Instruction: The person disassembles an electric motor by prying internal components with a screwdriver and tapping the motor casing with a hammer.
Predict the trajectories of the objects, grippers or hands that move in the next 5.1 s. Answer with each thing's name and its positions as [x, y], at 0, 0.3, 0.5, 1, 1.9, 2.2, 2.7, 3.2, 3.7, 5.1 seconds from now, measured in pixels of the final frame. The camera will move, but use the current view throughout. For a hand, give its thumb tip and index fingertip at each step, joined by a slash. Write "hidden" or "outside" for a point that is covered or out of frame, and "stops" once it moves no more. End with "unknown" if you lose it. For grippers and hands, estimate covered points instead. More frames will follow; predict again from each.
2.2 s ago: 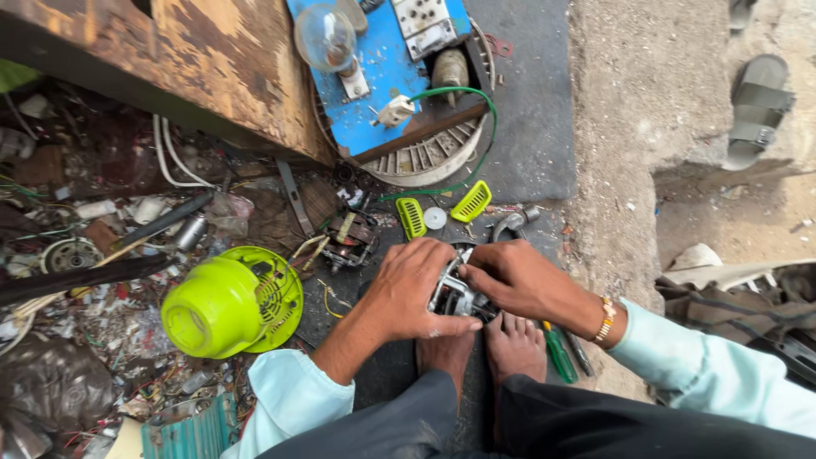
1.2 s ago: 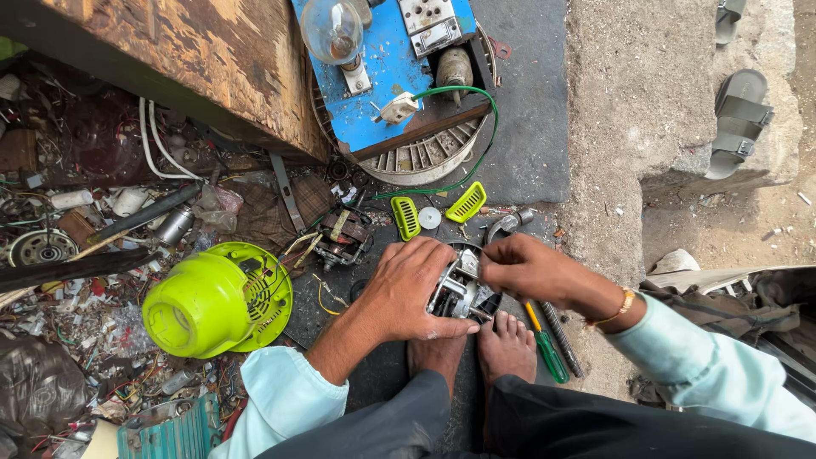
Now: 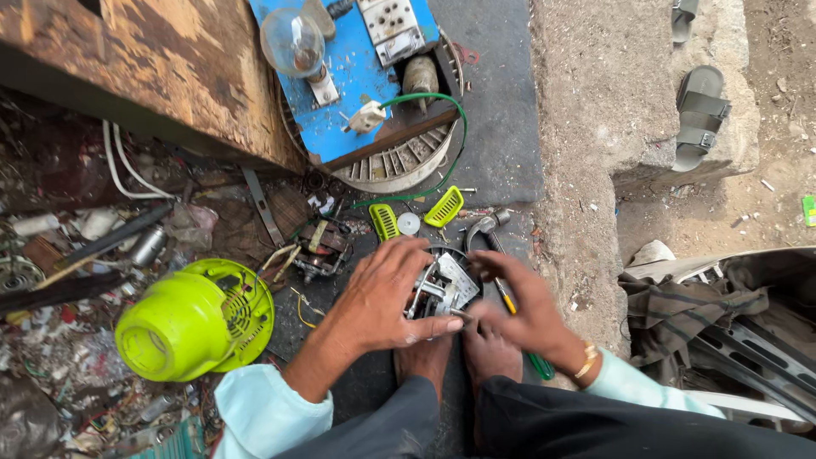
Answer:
small metal electric motor: [442, 287] [438, 297] [441, 296] [462, 273] [458, 288] [449, 308] [458, 302] stops
green-handled screwdriver: [523, 329] [523, 329] [523, 329] [523, 329] [523, 329] [523, 329] [525, 328] [610, 333] [693, 232] [672, 273]
left hand: [454, 332]/[428, 258] [451, 332]/[428, 262] [459, 324]/[428, 263] [417, 262]/[435, 247] [424, 316]/[429, 265] [422, 357]/[418, 263] [463, 359]/[478, 277] [466, 360]/[478, 280] [479, 338]/[481, 265] [470, 338]/[473, 272]
right hand: [471, 302]/[479, 251] [443, 357]/[449, 261] [443, 341]/[444, 266] [472, 289]/[460, 229] [472, 325]/[453, 235] [473, 350]/[440, 255] [537, 371]/[539, 340] [627, 360]/[626, 333] [795, 236]/[671, 230] [731, 299]/[596, 296]

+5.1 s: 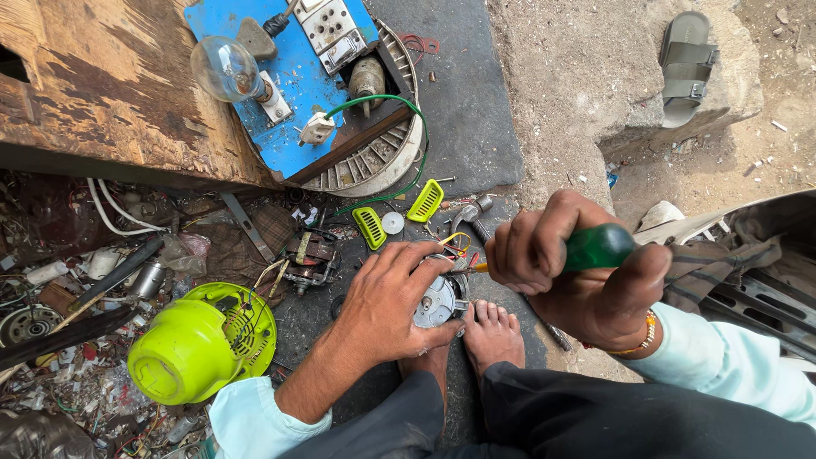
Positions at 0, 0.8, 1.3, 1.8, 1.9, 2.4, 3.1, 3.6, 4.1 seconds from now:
small metal electric motor: [436, 300] [427, 308] [440, 292] [430, 304] [433, 298] [417, 302] [430, 298] [411, 312] [410, 299]
green-handled screwdriver: [574, 251] hidden hidden [558, 309] [574, 299] hidden hidden hidden hidden
left hand: [455, 330]/[447, 263] [452, 320]/[433, 273] [458, 310]/[445, 252] [444, 331]/[441, 268] [450, 327]/[441, 265] [454, 315]/[439, 256] [451, 312]/[438, 264] [445, 310]/[434, 254] [445, 306]/[433, 253]
right hand: [674, 260]/[553, 273] [387, 261]/[442, 243] [498, 244]/[527, 301] [533, 348]/[527, 334] [553, 347]/[527, 320] [508, 280]/[490, 305] [509, 233]/[500, 254] [508, 313]/[472, 314] [499, 308]/[483, 317]

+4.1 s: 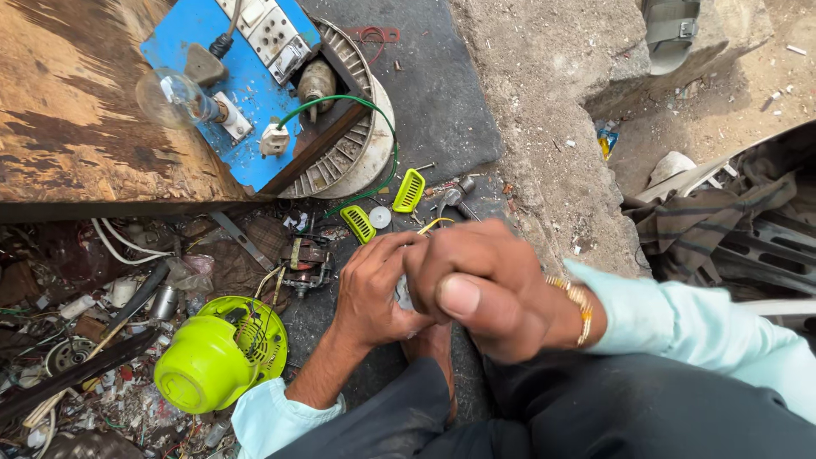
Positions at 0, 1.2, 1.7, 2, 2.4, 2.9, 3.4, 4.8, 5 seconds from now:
small metal electric motor: [404, 293] hidden [406, 301] [417, 292] stops
green-handled screwdriver: hidden [447, 327] [456, 312] [476, 285] [473, 276] [484, 286] hidden [453, 245] [447, 245]
right hand: [451, 302]/[449, 310] [460, 365]/[432, 326] [480, 337]/[451, 299] [470, 274]/[455, 276] [468, 264]/[445, 276] [558, 242]/[474, 250] [463, 301]/[442, 269] [453, 271]/[444, 218] [434, 277]/[434, 213]

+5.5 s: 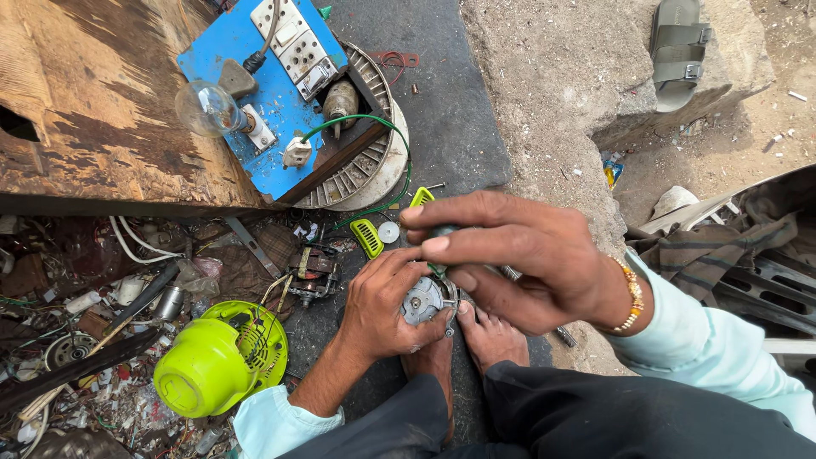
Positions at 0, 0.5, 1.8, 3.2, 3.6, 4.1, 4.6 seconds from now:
green-handled screwdriver: [441, 242] [454, 252] [472, 269] [461, 232] [608, 103] [501, 293] [501, 293]
left hand: [447, 316]/[430, 267] [448, 313]/[432, 268] [448, 313]/[434, 266] [447, 314]/[433, 267] [445, 314]/[434, 268] [448, 313]/[437, 265] [450, 315]/[430, 241]
right hand: [441, 297]/[432, 243] [436, 299]/[427, 234] [455, 297]/[447, 242] [441, 261]/[430, 183] [581, 133]/[630, 59] [466, 254]/[470, 233] [451, 295]/[438, 274]

